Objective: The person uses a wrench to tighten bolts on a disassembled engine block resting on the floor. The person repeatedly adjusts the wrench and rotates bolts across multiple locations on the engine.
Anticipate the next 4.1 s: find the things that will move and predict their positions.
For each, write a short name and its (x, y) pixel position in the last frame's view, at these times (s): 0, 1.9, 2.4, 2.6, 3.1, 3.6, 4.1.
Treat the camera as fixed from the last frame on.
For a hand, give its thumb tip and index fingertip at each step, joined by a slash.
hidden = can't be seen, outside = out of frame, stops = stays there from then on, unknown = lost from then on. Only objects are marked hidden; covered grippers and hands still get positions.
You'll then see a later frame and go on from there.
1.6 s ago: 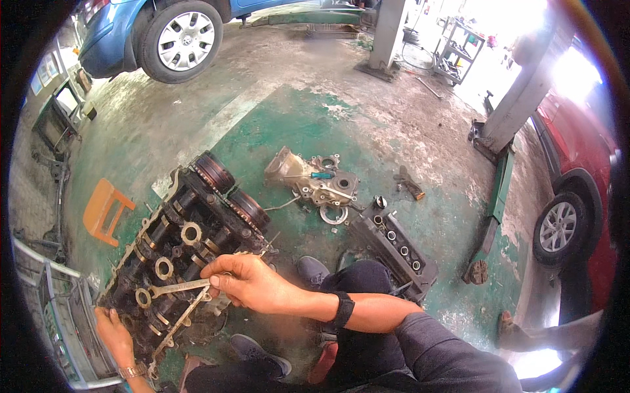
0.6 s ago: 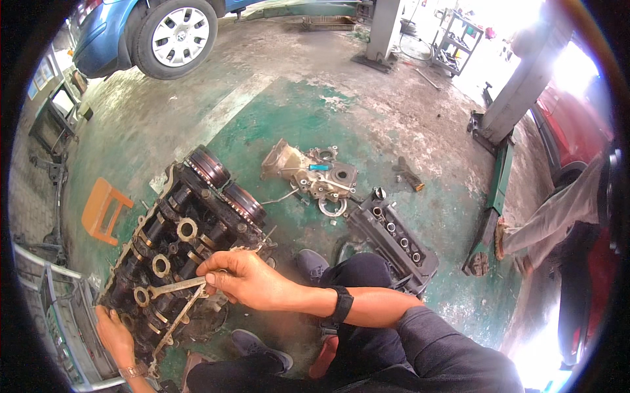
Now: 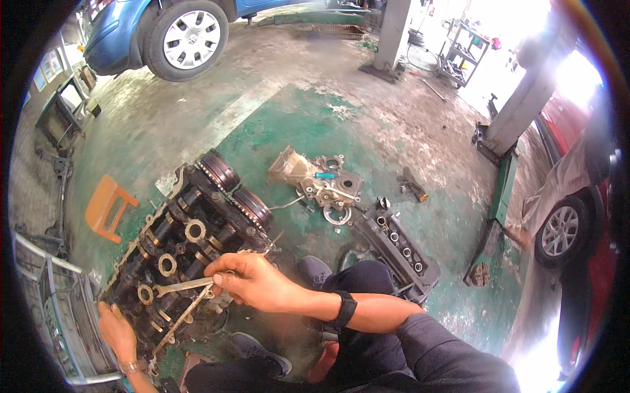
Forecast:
metal combination wrench: (186, 285) (208, 245) (207, 247) (206, 247) (204, 251) stops
right hand: (215, 276)/(207, 274) (241, 229)/(230, 230) (240, 232)/(230, 233) (239, 232)/(231, 233) (235, 235)/(226, 237) (232, 239)/(221, 242) (231, 240)/(221, 242)

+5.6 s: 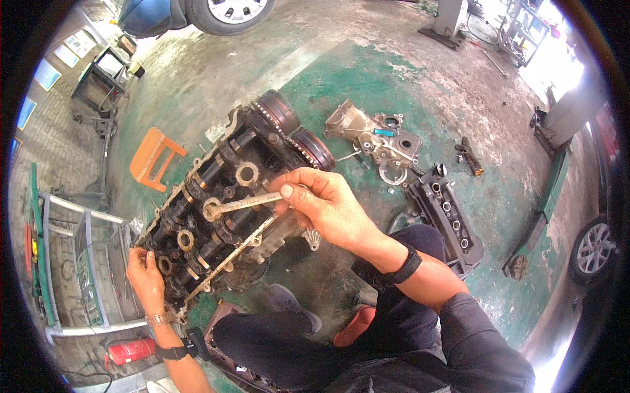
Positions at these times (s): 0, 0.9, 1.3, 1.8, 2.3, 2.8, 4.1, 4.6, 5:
metal combination wrench: (250, 201) (248, 204) (248, 205) (251, 204) (240, 221) (241, 230) (230, 246) (203, 272) (198, 277)
left hand: (149, 252)/(145, 253) (150, 251)/(145, 255) (146, 249)/(141, 257) (128, 295)/(126, 290) (167, 280)/(160, 277) (175, 278)/(169, 272) (165, 277)/(163, 280) (175, 283)/(171, 276) (177, 284)/(172, 276)
right hand: (284, 187)/(275, 192) (283, 191)/(274, 192) (283, 190)/(272, 192) (290, 186)/(278, 187) (272, 199)/(263, 202) (266, 208)/(260, 211) (255, 231)/(248, 230) (230, 274)/(220, 264) (224, 278)/(214, 270)

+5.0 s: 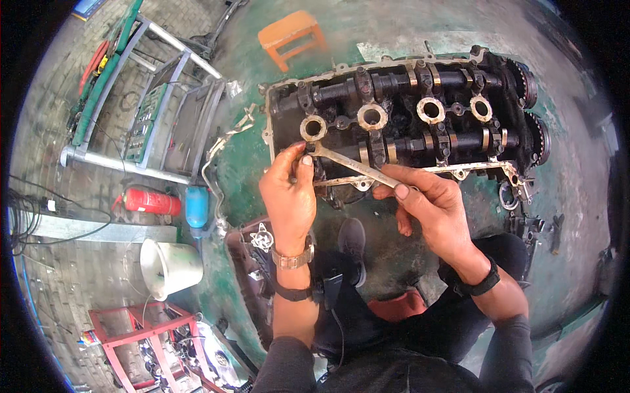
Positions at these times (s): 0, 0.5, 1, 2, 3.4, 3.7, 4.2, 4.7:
metal combination wrench: (358, 167) (352, 172) (354, 163) (362, 118) (290, 208) (328, 170) (343, 163) (348, 169)
left hand: (307, 158)/(303, 146) (310, 156)/(306, 146) (310, 156)/(305, 144) (318, 152)/(316, 149) (270, 151)/(275, 143) (292, 145)/(297, 132) (283, 143)/(300, 132) (254, 145)/(279, 131)
right hand: (399, 187)/(383, 171) (390, 198)/(375, 182) (393, 178)/(377, 169) (396, 100)/(391, 78) (296, 206)/(274, 200) (382, 210)/(360, 207) (389, 198)/(375, 198) (382, 196)/(367, 197)

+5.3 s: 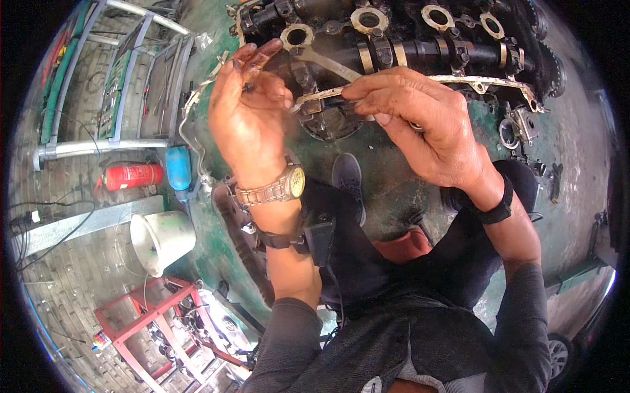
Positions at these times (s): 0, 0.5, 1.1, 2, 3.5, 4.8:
metal combination wrench: (341, 70) (339, 74) (347, 64) (321, 17) (408, 40) hidden
left hand: (226, 63)/(252, 47) (247, 56)/(267, 47) (249, 60)/(264, 52) (267, 59)/(273, 51) (290, 54)/(281, 55) (312, 6)/(304, 3)
right hand: (386, 112)/(368, 106) (376, 121)/(358, 114) (389, 88)/(368, 71) outside (441, 27)/(428, 1) (367, 278)/(374, 265)

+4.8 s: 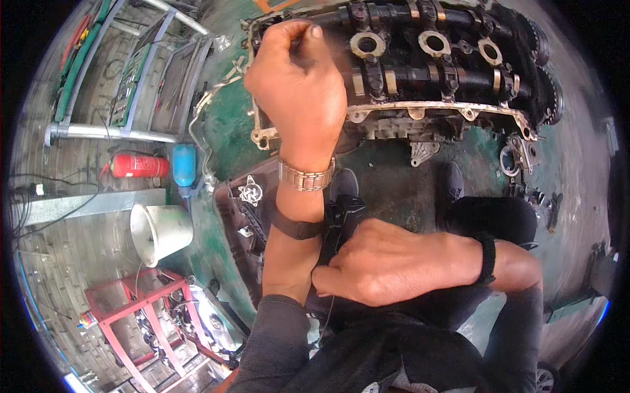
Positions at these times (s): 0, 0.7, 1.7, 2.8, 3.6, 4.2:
metal combination wrench: hidden hidden (433, 66) (345, 95) (353, 31) (398, 73)
left hand: (313, 30)/(307, 28) (250, 39)/(268, 37) (284, 72)/(292, 72) (285, 76)/(298, 72) (295, 78)/(297, 69) (297, 77)/(293, 70)
right hand: (343, 286)/(351, 275) (334, 285)/(337, 273) (509, 34)/(480, 26) (383, 129)/(370, 101) (403, 21)/outside (444, 66)/(440, 39)

